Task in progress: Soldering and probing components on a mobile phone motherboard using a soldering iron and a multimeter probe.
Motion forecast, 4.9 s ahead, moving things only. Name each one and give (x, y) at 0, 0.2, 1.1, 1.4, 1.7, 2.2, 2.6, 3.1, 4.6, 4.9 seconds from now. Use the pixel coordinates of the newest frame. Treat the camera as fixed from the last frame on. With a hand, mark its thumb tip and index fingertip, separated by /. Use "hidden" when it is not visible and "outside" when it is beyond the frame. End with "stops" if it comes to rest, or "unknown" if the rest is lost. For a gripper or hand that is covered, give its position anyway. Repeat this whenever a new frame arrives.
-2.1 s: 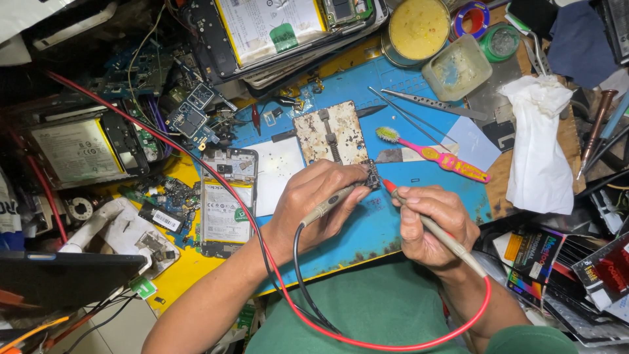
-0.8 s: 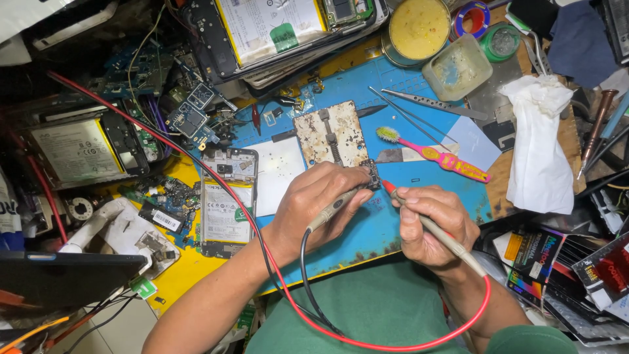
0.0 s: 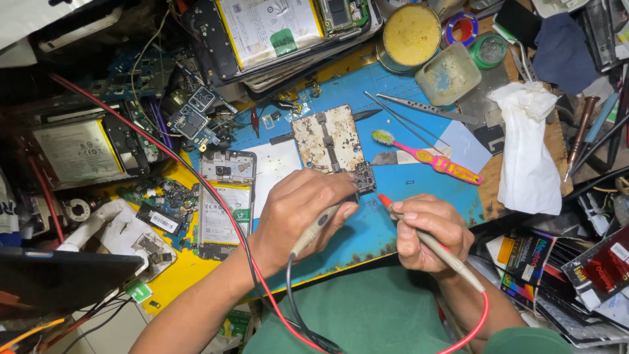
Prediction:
gray multimeter probe with red tip and red lead: (431, 243) (424, 241) (419, 234) (417, 233) (416, 232) (416, 233) (415, 235) (414, 234) (415, 228) (414, 229)
gray multimeter probe with black lead: (318, 226) (319, 228) (309, 219) stops
left hand: (356, 202)/(359, 190) (352, 208)/(354, 194) (342, 200)/(350, 189) (340, 198)/(348, 187) (341, 197)/(349, 187) (338, 198)/(346, 188) (337, 200)/(347, 190) (339, 201)/(347, 191) (341, 194)/(350, 185) (340, 194)/(348, 184)
right hand: (404, 221)/(408, 221) (398, 220)/(402, 219) (395, 215)/(397, 214) (395, 214)/(396, 212) (393, 214)/(394, 211) (393, 216)/(394, 213) (391, 217)/(393, 213) (390, 216)/(390, 213) (390, 210)/(393, 207) (389, 210)/(392, 206)

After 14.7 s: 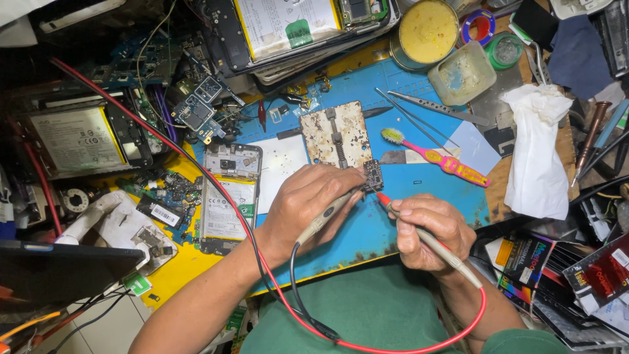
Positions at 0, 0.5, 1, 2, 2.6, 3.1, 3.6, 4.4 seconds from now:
gray multimeter probe with red tip and red lead: (429, 240) (430, 240) (429, 239) (439, 251) (435, 246) (433, 245) (437, 248) (438, 248)
left hand: (358, 192)/(367, 182) (355, 201)/(362, 194) (355, 203)/(363, 194) (356, 203)/(360, 192) (359, 204)/(365, 197) (358, 207)/(365, 200) (357, 207)/(364, 199) (355, 197)/(365, 186)
right hand: (404, 218)/(404, 215) (405, 219)/(404, 216) (403, 218)/(402, 216) (415, 235)/(420, 225) (411, 224)/(411, 222) (410, 223)/(410, 219) (414, 226)/(414, 224) (415, 224)/(415, 221)

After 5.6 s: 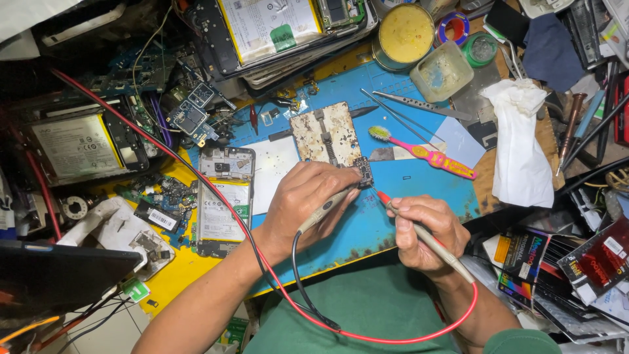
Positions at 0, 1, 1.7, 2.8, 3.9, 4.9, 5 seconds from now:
gray multimeter probe with red tip and red lead: (426, 236) (426, 238) (426, 238) (424, 237) (433, 231) (411, 222) (412, 225)
gray multimeter probe with black lead: (325, 207) (298, 205) (305, 204) (305, 205) (304, 198) (293, 197) (295, 198)
left hand: (355, 188)/(361, 179) (328, 195)/(335, 186) (329, 196)/(337, 188) (336, 200)/(339, 198) (347, 180)/(350, 164) (328, 184)/(335, 178) (329, 185)/(336, 180)
right hand: (403, 215)/(403, 213) (403, 215)/(403, 214) (402, 215)/(401, 213) (402, 219)/(399, 212) (413, 220)/(412, 203) (391, 210)/(390, 205) (391, 211)/(390, 205)

